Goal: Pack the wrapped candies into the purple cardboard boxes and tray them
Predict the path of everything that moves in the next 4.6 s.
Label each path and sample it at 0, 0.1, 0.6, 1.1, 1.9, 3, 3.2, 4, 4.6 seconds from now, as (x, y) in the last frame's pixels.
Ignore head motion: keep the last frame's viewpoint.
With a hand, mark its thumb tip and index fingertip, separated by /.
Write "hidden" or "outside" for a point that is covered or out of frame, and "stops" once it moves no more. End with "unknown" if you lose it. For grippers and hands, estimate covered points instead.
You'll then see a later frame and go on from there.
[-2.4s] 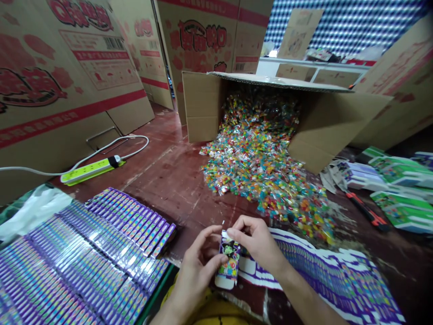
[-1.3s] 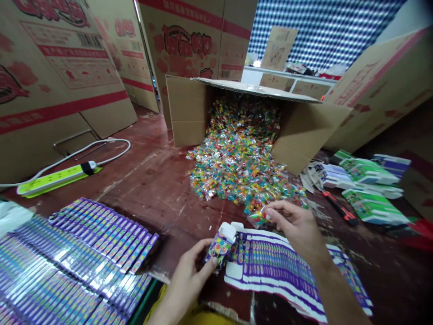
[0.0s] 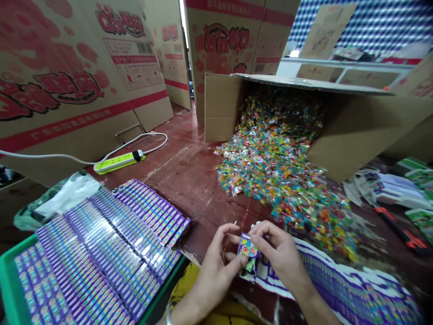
purple candy box: (248, 253) (244, 252) (243, 254) (240, 248) (194, 240) (174, 243) (177, 241) (185, 233) (185, 233)
purple candy box: hidden hidden hidden hidden (253, 246) (253, 246) (254, 250) (257, 263) (252, 277)
left hand: (248, 256)/(238, 230) (246, 256)/(238, 231) (242, 256)/(240, 233) (237, 248)/(231, 227) (164, 216)/(164, 207) (155, 218)/(158, 211) (200, 238)/(195, 230) (256, 260)/(260, 255) (253, 301)/(264, 279)
right hand: (251, 237)/(254, 240) (247, 237)/(250, 236) (249, 233)/(249, 244) (238, 275)/(240, 222) (183, 260)/(198, 210) (165, 257)/(184, 209) (229, 222)/(228, 213) (270, 228)/(266, 233) (267, 298)/(258, 288)

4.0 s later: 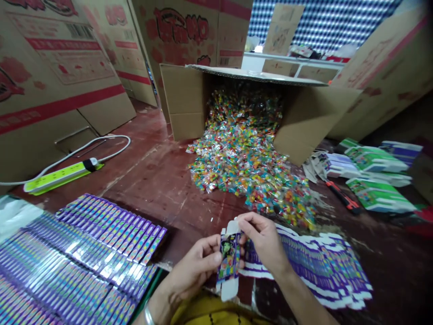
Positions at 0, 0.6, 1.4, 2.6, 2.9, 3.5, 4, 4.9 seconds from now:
purple candy box: (229, 257) (225, 273) (214, 245) (221, 257) (219, 257) (219, 257) (215, 240) (221, 240)
left hand: (224, 256)/(231, 248) (223, 298)/(235, 272) (212, 245)/(201, 225) (218, 256)/(210, 237) (215, 254)/(213, 230) (216, 250)/(207, 242) (215, 249)/(212, 241) (216, 247)/(211, 221)
right hand: (240, 220)/(238, 225) (239, 289)/(231, 281) (222, 238)/(220, 228) (218, 233)/(224, 237) (221, 233)/(225, 242) (241, 235)/(236, 210) (257, 195)/(256, 198) (230, 231)/(224, 221)

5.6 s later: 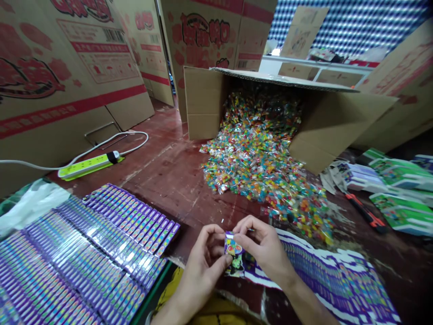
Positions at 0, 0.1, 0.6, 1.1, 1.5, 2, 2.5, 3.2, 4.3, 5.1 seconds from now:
purple candy box: (233, 252) (232, 252) (230, 259) (195, 252) (168, 241) (175, 241) stops
purple candy box: (249, 245) (249, 245) (249, 245) (249, 245) (249, 245) (248, 247) (252, 248) (239, 268) (233, 255) (233, 258)
left hand: (233, 255)/(223, 236) (231, 255)/(223, 235) (227, 255)/(226, 235) (164, 225)/(160, 208) (148, 227)/(143, 216) (239, 263)/(239, 239) (253, 270)/(242, 232) (246, 270)/(255, 259) (230, 252)/(231, 239) (229, 255)/(224, 237)
right hand: (235, 236)/(240, 238) (232, 235)/(237, 235) (233, 241)/(233, 243) (190, 273)/(198, 225) (148, 274)/(175, 213) (252, 220)/(249, 221) (257, 223)/(260, 231) (251, 279)/(246, 272) (240, 238)/(237, 240) (232, 235)/(239, 238)

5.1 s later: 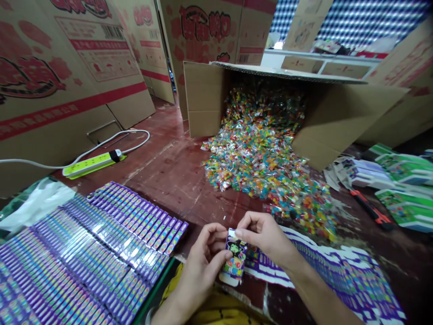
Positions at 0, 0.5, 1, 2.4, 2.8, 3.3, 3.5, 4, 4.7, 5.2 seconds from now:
purple candy box: (235, 255) (235, 254) (233, 235) (241, 242) (238, 241) (240, 248) (241, 250) (239, 249) (226, 247) (181, 246)
wrapped red-orange candy: hidden hidden (278, 209) (238, 224) hidden hidden hidden hidden hidden hidden
left hand: (231, 251)/(225, 234) (230, 248)/(230, 233) (229, 241)/(220, 224) (238, 244)/(238, 236) (236, 245)/(236, 234) (238, 250)/(237, 233) (239, 249)/(235, 235) (233, 250)/(230, 231) (220, 239)/(220, 221) (158, 221)/(155, 210)
right hand: (234, 231)/(241, 234) (234, 253)/(235, 245) (285, 210)/(278, 207) (252, 219)/(250, 223) (246, 231)/(239, 229) (244, 237)/(240, 237) (246, 236)/(246, 234) (236, 230)/(241, 234) (226, 272)/(229, 223) (164, 272)/(184, 213)

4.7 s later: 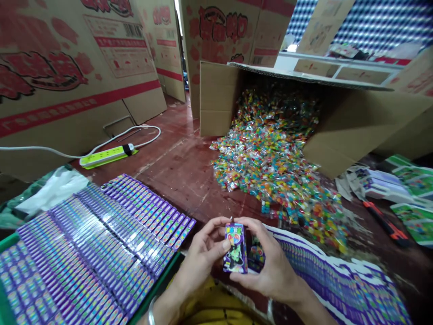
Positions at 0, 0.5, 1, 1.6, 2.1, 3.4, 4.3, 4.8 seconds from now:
purple candy box: (235, 247) (189, 242) stops
purple candy box: (258, 249) (258, 249) (257, 246) (259, 246) (247, 258) (244, 256) (237, 246) (239, 247)
left hand: (230, 239)/(229, 221) (170, 215)/(166, 205) (239, 261)/(235, 245) (264, 269)/(253, 233) (253, 264)/(260, 244) (244, 270)/(246, 247) (236, 245)/(230, 240) (232, 248)/(229, 223)
right hand: (234, 273)/(238, 223) (172, 266)/(194, 209) (257, 220)/(253, 216) (264, 221)/(268, 232) (256, 264)/(252, 254) (250, 238)/(238, 228) (246, 240)/(242, 225) (247, 242)/(248, 224)

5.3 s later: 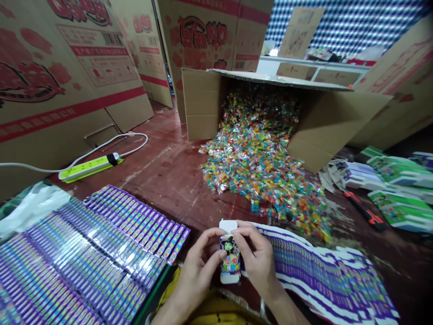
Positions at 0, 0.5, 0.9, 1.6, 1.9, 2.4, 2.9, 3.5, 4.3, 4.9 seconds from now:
purple candy box: (230, 254) (230, 259) (232, 257) (233, 253) (222, 237) (231, 239) (233, 240) (231, 242) (229, 256) (228, 259)
wrapped teal candy: hidden hidden hidden (256, 205) (255, 201) (245, 215) hidden hidden hidden hidden
left hand: (226, 252)/(225, 237) (225, 252)/(218, 238) (228, 254)/(224, 230) (226, 245)/(215, 243) (226, 246)/(220, 229) (230, 251)/(232, 235) (234, 251)/(235, 234) (232, 251)/(220, 221) (229, 252)/(216, 239) (226, 255)/(224, 237)
right hand: (237, 236)/(233, 237) (235, 237)/(236, 241) (230, 230)/(238, 238) (259, 210)/(264, 209) (254, 206)/(256, 198) (249, 209)/(255, 213) (235, 219)/(239, 226) (238, 239)/(237, 222) (229, 239)/(238, 239) (231, 238)/(234, 245)

